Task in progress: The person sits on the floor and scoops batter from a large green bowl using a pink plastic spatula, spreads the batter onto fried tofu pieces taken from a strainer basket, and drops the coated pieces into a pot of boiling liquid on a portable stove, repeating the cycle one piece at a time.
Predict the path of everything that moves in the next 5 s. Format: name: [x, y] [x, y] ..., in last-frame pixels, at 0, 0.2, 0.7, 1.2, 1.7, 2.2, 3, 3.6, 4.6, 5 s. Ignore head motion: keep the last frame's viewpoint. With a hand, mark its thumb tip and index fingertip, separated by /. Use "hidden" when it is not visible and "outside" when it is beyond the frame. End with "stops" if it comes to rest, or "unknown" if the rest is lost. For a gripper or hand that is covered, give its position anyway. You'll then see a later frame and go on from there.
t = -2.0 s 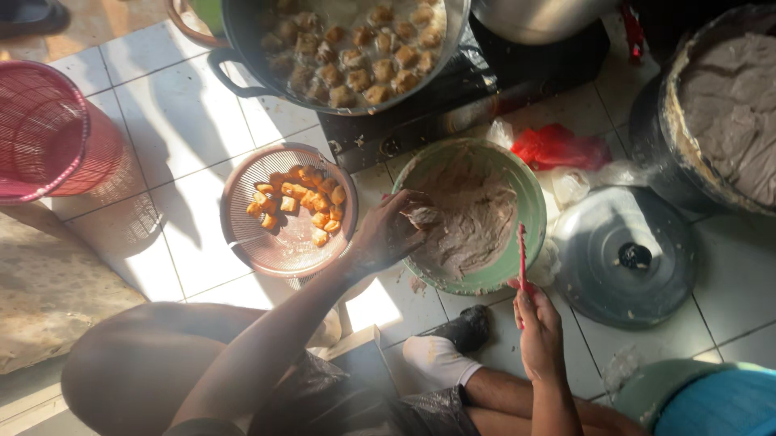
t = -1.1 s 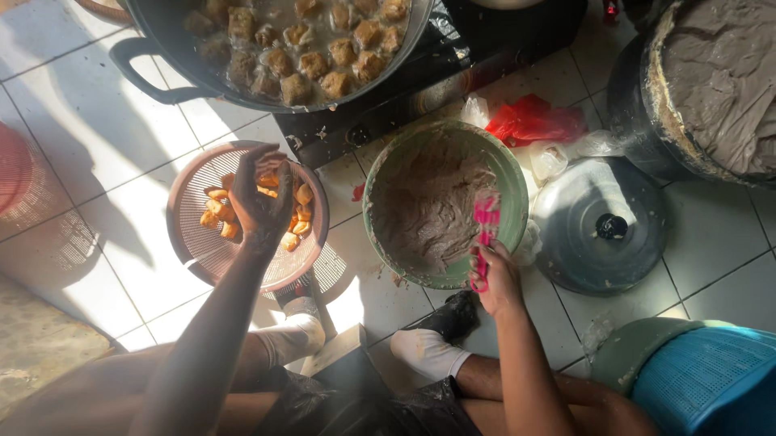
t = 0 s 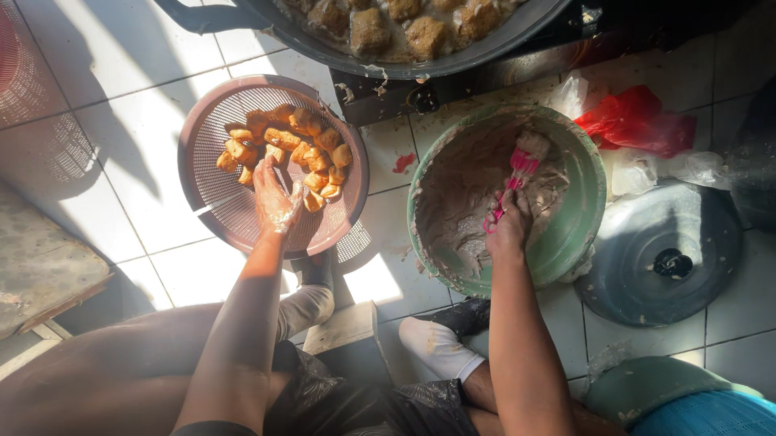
pink plastic spatula: [513, 183] [531, 191] [568, 283] [567, 315] [559, 337] [573, 351] [557, 391] [588, 387] [540, 269] [498, 246]
fried tofu piece: hidden hidden [288, 178] [511, 338] [515, 285] [556, 346] [539, 342] [561, 375] outside hidden
left hand: [301, 179]/[266, 143] [297, 158]/[254, 126] [294, 172]/[277, 168] [523, 344]/[509, 338] [512, 286]/[506, 286] [553, 382]/[565, 318] [536, 362]/[555, 330] [563, 401]/[557, 349] outside [436, 232]/[457, 176]
right hand: [510, 177]/[511, 166] [526, 191]/[527, 178] [560, 304]/[556, 292] [534, 336]/[545, 324] [568, 358]/[540, 348] [579, 374]/[579, 347] [574, 417]/[587, 395] [598, 411]/[596, 381] [538, 305]/[525, 289] [497, 251]/[490, 249]

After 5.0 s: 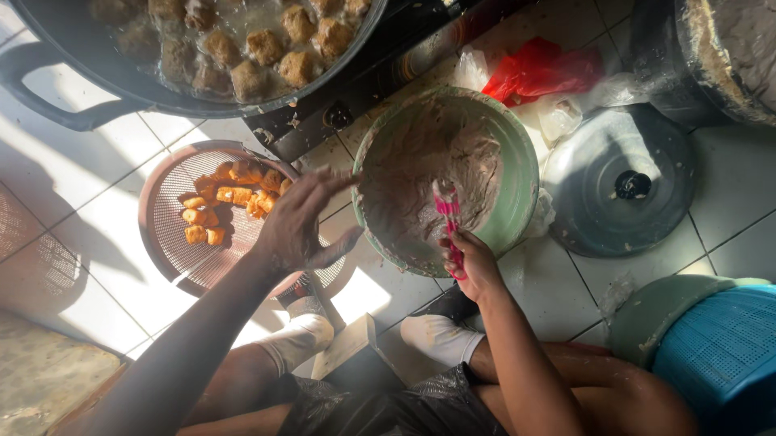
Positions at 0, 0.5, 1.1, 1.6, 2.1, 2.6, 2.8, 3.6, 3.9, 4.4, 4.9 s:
pink plastic spatula: [451, 223] [407, 195] [412, 180] [437, 207] [440, 209] [419, 192] [416, 176] [474, 221] [519, 247] [493, 271] [504, 283]
fried tofu piece: hidden hidden hidden hidden hidden hidden [237, 230] [431, 240] [454, 262] [459, 247] [442, 257]
left hand: [356, 225]/[350, 171] [259, 210]/[252, 182] [237, 207]/[217, 187] [265, 198]/[237, 186] [275, 184]/[264, 174] [257, 217]/[233, 207] [254, 226]/[235, 222] [440, 240]/[431, 235] [452, 260]/[451, 261] [468, 268]/[458, 231] [448, 287]/[440, 232]
right hand: [452, 228]/[446, 228] [402, 190]/[396, 188] [410, 185]/[403, 181] [436, 215]/[429, 212] [439, 216]/[433, 214] [412, 188]/[407, 187] [408, 171]/[403, 170] [455, 253]/[465, 242] [501, 272]/[503, 267] [499, 292]/[485, 275] [515, 302]/[516, 283]

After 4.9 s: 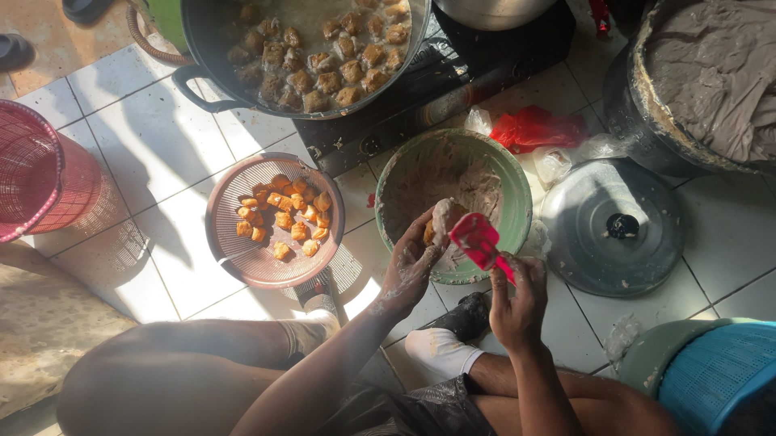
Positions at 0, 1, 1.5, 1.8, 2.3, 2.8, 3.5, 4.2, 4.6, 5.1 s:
pink plastic spatula: [489, 253] [466, 264] [495, 248] [470, 254] [466, 257] [490, 243] [496, 257] [443, 241] [429, 215] [431, 185]
fried tofu piece: [439, 225] [417, 229] [425, 220] [419, 224] [427, 213] [382, 156] hidden hidden hidden hidden
left hand: [441, 244]/[440, 211] [424, 244]/[426, 212] [423, 233]/[426, 183] [428, 238]/[422, 190] [444, 236]/[417, 177] [395, 170]/[390, 121] [347, 40]/outside [314, 236]/[292, 220] [306, 249]/[289, 227] [283, 250]/[271, 235]
right hand: [497, 267]/[499, 256] [484, 280]/[489, 262] [495, 265]/[492, 251] [486, 277]/[490, 258] [464, 275]/[446, 267] [494, 260]/[479, 258] [492, 257]/[478, 257] [438, 240]/[435, 240] [425, 211]/[421, 212] [427, 189]/[423, 186]

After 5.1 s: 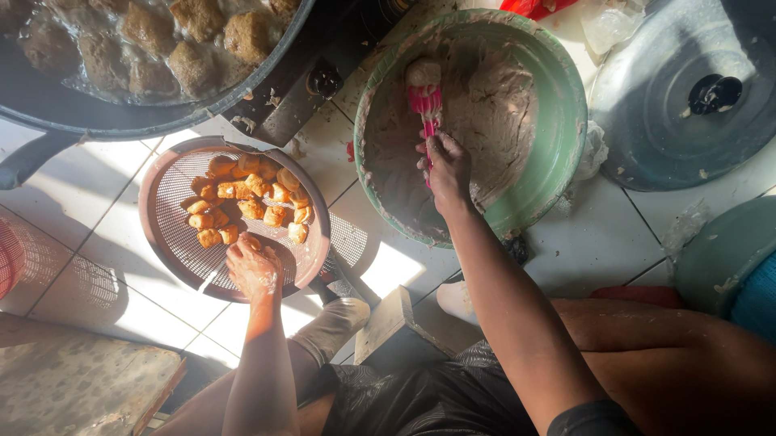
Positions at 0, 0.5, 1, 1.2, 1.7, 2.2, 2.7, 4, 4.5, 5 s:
pink plastic spatula: [429, 121] [490, 176] [569, 238] [557, 238] [523, 256] [550, 259] [571, 263] [624, 318] [600, 304] [595, 296]
fried tofu piece: hidden [269, 212] [506, 281] [493, 269] [460, 231] [495, 259] [511, 306] [484, 311] [484, 304] [467, 315]
left hand: [267, 246]/[245, 233] [293, 198]/[270, 185] [505, 273]/[493, 239] [496, 268]/[500, 256] [459, 225]/[458, 225] [469, 280]/[493, 223] [494, 358]/[504, 256] [494, 317]/[482, 298] [485, 307]/[479, 293] [477, 332]/[460, 292]
right hand: [425, 130]/[418, 124] [486, 196]/[485, 202] [528, 275]/[545, 260] [525, 273]/[539, 255] [530, 277]/[511, 280] [554, 281]/[553, 257] [576, 292]/[574, 264] [633, 354]/[632, 324] [625, 347]/[623, 316] [604, 332]/[596, 301]

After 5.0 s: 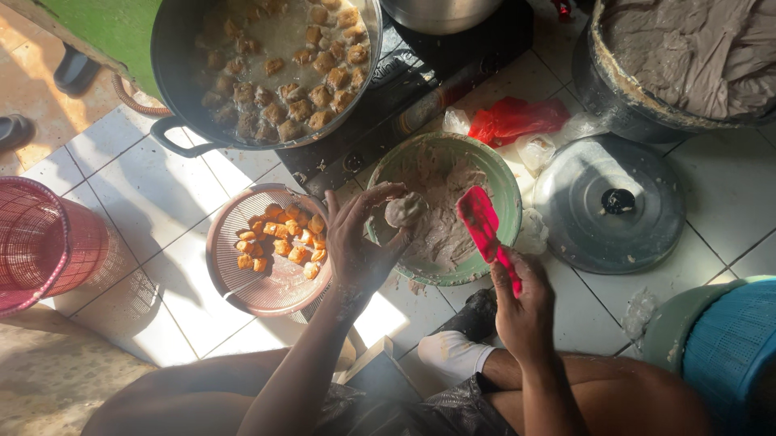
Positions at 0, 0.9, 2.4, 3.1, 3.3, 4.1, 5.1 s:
pink plastic spatula: [490, 242] [433, 259] [475, 228] [433, 213] [430, 202] [448, 188] [469, 257]
fried tofu piece: hidden hidden hidden hidden hidden [301, 223] [435, 226]
left hand: [409, 229]/[398, 190] [424, 221]/[403, 185] [249, 145]/[223, 127] [302, 244]/[274, 231] [288, 236]/[271, 229] [307, 214]/[302, 212] [433, 243]/[429, 222]
right hand: [496, 264]/[494, 250] [436, 274]/[415, 265] [474, 235]/[473, 231] [429, 208]/[425, 209] [427, 196]/[423, 198] [449, 199]/[443, 202] [472, 271]/[463, 256]

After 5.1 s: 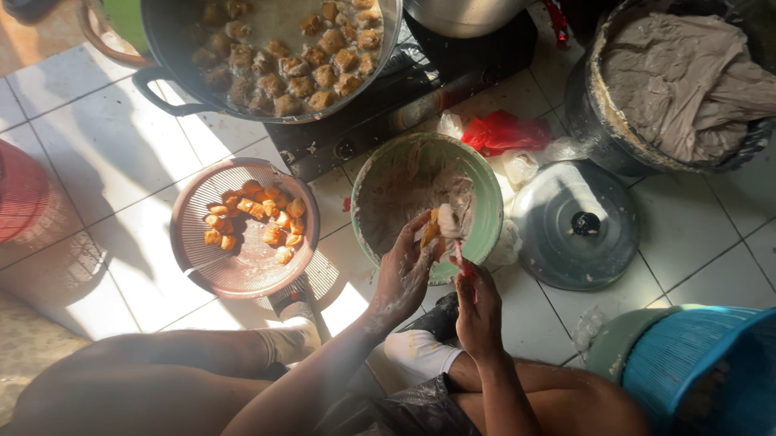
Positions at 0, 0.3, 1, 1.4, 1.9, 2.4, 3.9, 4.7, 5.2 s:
pink plastic spatula: [461, 260] [480, 264] [470, 253] [418, 256] [404, 253] [421, 251] [463, 285] [484, 283] [455, 243]
fried tofu piece: [433, 226] [437, 236] [414, 225] [366, 220] [361, 215] [393, 226] [351, 206] hidden hidden
left hand: [430, 243]/[426, 221] [413, 247]/[433, 223] [388, 252]/[406, 213] [366, 247]/[360, 235] [340, 232]/[354, 215] [376, 250]/[389, 218] [369, 227]/[347, 187] [308, 64]/[263, 11] [311, 183]/[302, 157]
right hand: [463, 275]/[454, 259] [483, 280]/[484, 270] [478, 274]/[476, 262] [430, 264]/[432, 262] [412, 263]/[407, 268] [429, 270]/[424, 265] [468, 297]/[452, 293] [484, 294]/[472, 294] [467, 245]/[465, 240]

